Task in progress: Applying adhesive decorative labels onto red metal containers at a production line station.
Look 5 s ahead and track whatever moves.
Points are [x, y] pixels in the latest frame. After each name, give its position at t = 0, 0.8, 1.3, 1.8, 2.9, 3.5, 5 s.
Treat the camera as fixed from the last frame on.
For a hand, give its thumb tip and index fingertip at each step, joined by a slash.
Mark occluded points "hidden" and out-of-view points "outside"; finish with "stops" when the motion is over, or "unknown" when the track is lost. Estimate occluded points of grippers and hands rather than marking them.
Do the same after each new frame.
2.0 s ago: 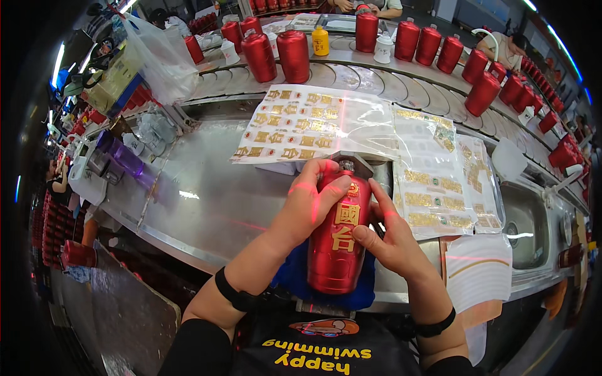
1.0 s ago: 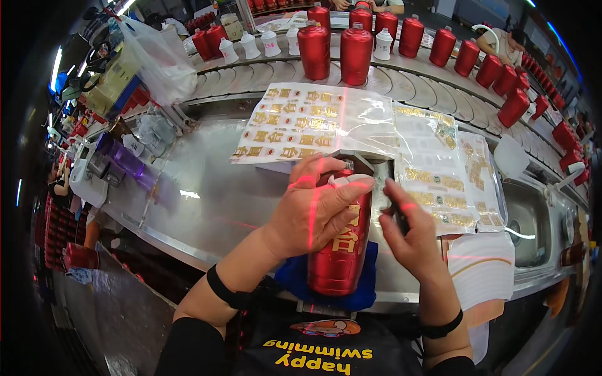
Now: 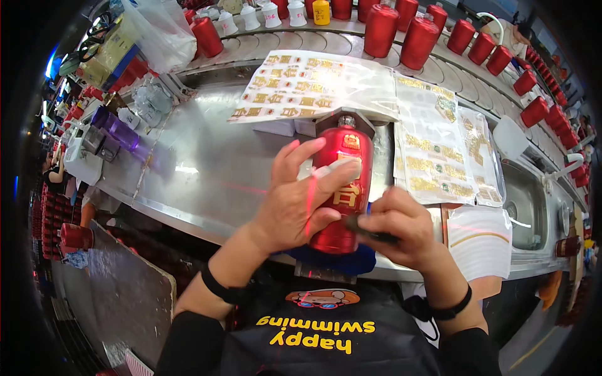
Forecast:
red metal bottle with gold characters: [340, 188] [318, 193] [280, 195] [265, 183] [379, 165] [368, 186] [368, 186]
wide gold label with green emblem: hidden hidden hidden hidden hidden [482, 191] [436, 194]
left hand: [342, 209]/[344, 162] [345, 250]/[355, 219] [318, 246]/[328, 223] [299, 236]/[305, 200] [422, 254]/[433, 229] [483, 216]/[474, 175] [417, 179]/[416, 183]
right hand: [367, 234]/[369, 219] [458, 118]/[459, 113] [463, 126]/[464, 126] [528, 210]/[529, 210] unknown

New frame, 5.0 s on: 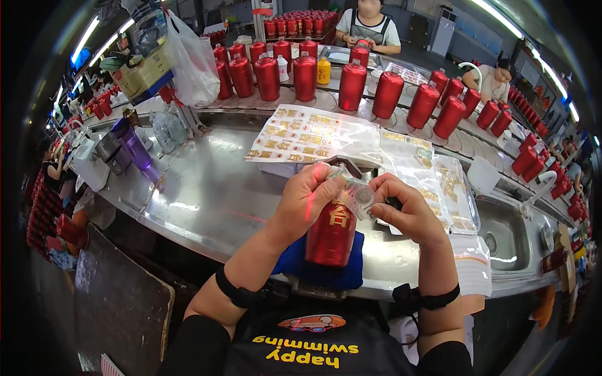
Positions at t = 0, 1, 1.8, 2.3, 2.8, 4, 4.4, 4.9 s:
green scraper card: hidden [380, 204] [353, 187] [335, 176] [346, 193] [343, 226] stops
wide gold label with green emblem: [356, 196] [336, 188] [327, 172] [308, 161] [301, 179] [295, 226] stops
left hand: [337, 183]/[341, 190] [308, 207]/[312, 176] [330, 197]/[328, 166] [313, 168]/[308, 157] [284, 158]/[292, 164] [261, 217]/[265, 221] stops
right hand: [372, 211]/[380, 210] [360, 173]/[355, 180] [342, 160]/[328, 161] [336, 163]/[319, 161] [324, 201]/[332, 200] [324, 228]/[332, 233] [321, 227]/[331, 233] [321, 226]/[327, 232]

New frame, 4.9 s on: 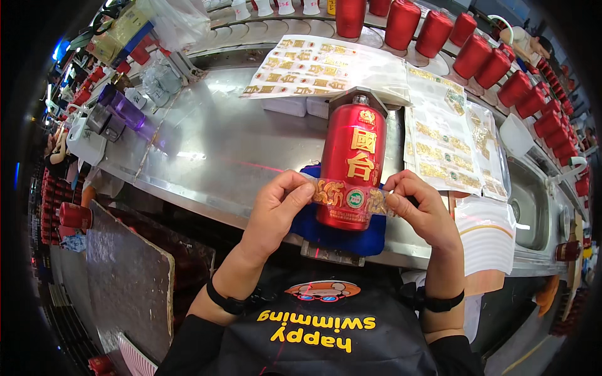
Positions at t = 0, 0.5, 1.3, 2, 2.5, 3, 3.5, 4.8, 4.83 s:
green scraper card: [410, 201] [408, 200] [402, 198] [404, 198] [399, 218] [397, 219] [400, 211] [396, 216] [397, 216]
wide gold label with green emblem: [355, 197] [355, 198] [354, 198] [355, 198] [356, 197] [357, 196] [355, 196] [349, 194] [342, 195]
left hand: [310, 187]/[315, 190] [311, 188]/[316, 190] [311, 188]/[312, 191] [307, 187]/[308, 190] [335, 205]/[319, 160] [340, 211]/[318, 158] [341, 224]/[330, 164] [349, 228]/[327, 162] [347, 229]/[325, 163]
right hand: [388, 200]/[392, 205] [384, 200]/[394, 206] [380, 199]/[389, 200] [381, 198]/[391, 198] [380, 234]/[364, 220] [379, 233]/[363, 220] [376, 232]/[374, 202] [371, 234]/[364, 207] [371, 235]/[365, 208]

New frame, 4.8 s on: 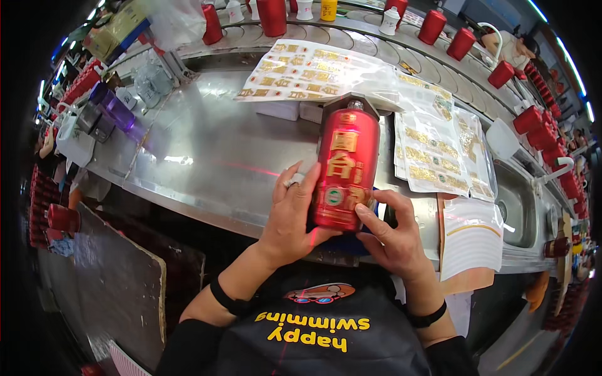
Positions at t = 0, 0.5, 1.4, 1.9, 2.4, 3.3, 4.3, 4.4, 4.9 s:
green scraper card: [388, 216] hidden hidden [395, 207] [375, 169] [348, 208] [369, 227] [357, 245] [350, 243]
wide gold label with green emblem: [335, 196] [336, 196] [341, 196] [341, 196] [341, 195] [340, 195] [341, 196] [343, 196] [356, 200]
left hand: [339, 231]/[318, 165] [340, 232]/[312, 161] [336, 229]/[329, 176] [343, 228]/[374, 212] [332, 223]/[319, 165] [325, 221]/[313, 157] [340, 223]/[318, 156] stops
right hand: [363, 236]/[358, 209] [379, 228]/[376, 201] [379, 220]/[368, 193] [396, 196]/[405, 187] [366, 200]/[372, 186] [360, 226]/[356, 209] [365, 234]/[362, 218] [361, 242]/[358, 228] [358, 236]/[361, 222]

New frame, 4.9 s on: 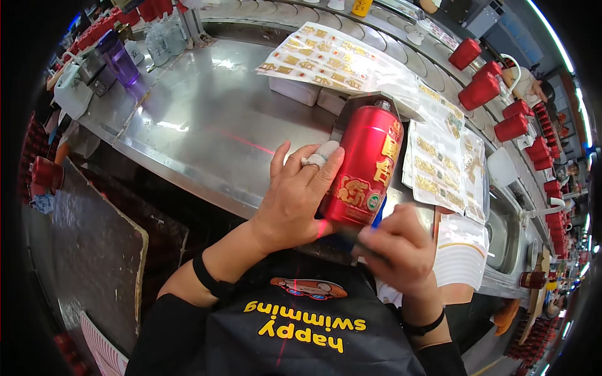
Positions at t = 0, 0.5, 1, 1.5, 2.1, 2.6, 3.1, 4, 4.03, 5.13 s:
red metal bottle with gold characters: [363, 164] [362, 165] [366, 164] [368, 164] [352, 160] [349, 159] [351, 159] [358, 159] [358, 158] [363, 164]
green scraper card: [357, 242] [386, 208] [391, 214] [356, 247] hidden hidden hidden hidden hidden hidden
wide gold label with green emblem: [367, 198] [357, 191] [364, 193] [365, 192] [344, 188] [340, 184] [342, 185] [357, 186] stops
thin gold strip: [464, 244] [464, 244] [464, 244] [464, 244] [464, 244] [455, 243] [457, 244] hidden hidden [344, 222]
left hand: [344, 222]/[338, 147] [345, 223]/[336, 147] [346, 226]/[351, 175] [343, 221]/[345, 157] [340, 221]/[323, 150] [337, 222]/[317, 151] [338, 220]/[320, 151] [334, 209]/[322, 145] [335, 208]/[326, 144] [321, 199]/[315, 190]
right hand: [365, 236]/[375, 222] [370, 225]/[380, 210] [394, 201]/[398, 201] [358, 236]/[364, 220] [463, 243]/[463, 228] [464, 257]/[463, 244] [460, 256]/[460, 243] [451, 246]/[454, 245] [450, 246]/[454, 245] [374, 231]/[380, 230]

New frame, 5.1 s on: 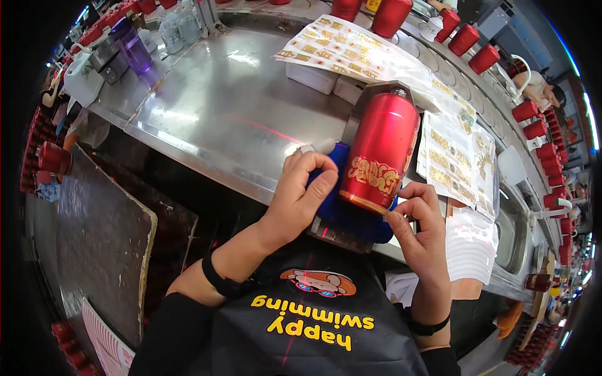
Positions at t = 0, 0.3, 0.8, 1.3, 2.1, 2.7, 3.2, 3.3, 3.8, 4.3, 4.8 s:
wide gold label with green emblem: [376, 176] [376, 175] [377, 176] [376, 176] [374, 177] [382, 183] [381, 182] [378, 181] [360, 173] [351, 170] [351, 171]
thin gold strip: [365, 202] [375, 207] [376, 208] [376, 208] [384, 213] [381, 212] [381, 211] [379, 212] [372, 209] [372, 210] [378, 213]
left hand: [338, 183]/[332, 174] [357, 195]/[341, 161] [356, 195]/[340, 158] [359, 197]/[340, 158] [344, 230]/[354, 232] [344, 223]/[354, 226] [345, 223]/[359, 224] [342, 221]/[354, 222] [333, 217]/[345, 220] [337, 217]/[349, 218] [336, 213]/[342, 221]
right hand: [390, 217]/[396, 217] [394, 217]/[401, 218] [398, 218]/[403, 220] [398, 217]/[402, 219] [399, 227]/[405, 228] [396, 222]/[402, 226] [398, 221]/[405, 226] [399, 221]/[405, 225] [397, 221]/[405, 226] [397, 221]/[405, 226] [407, 224]/[409, 229]

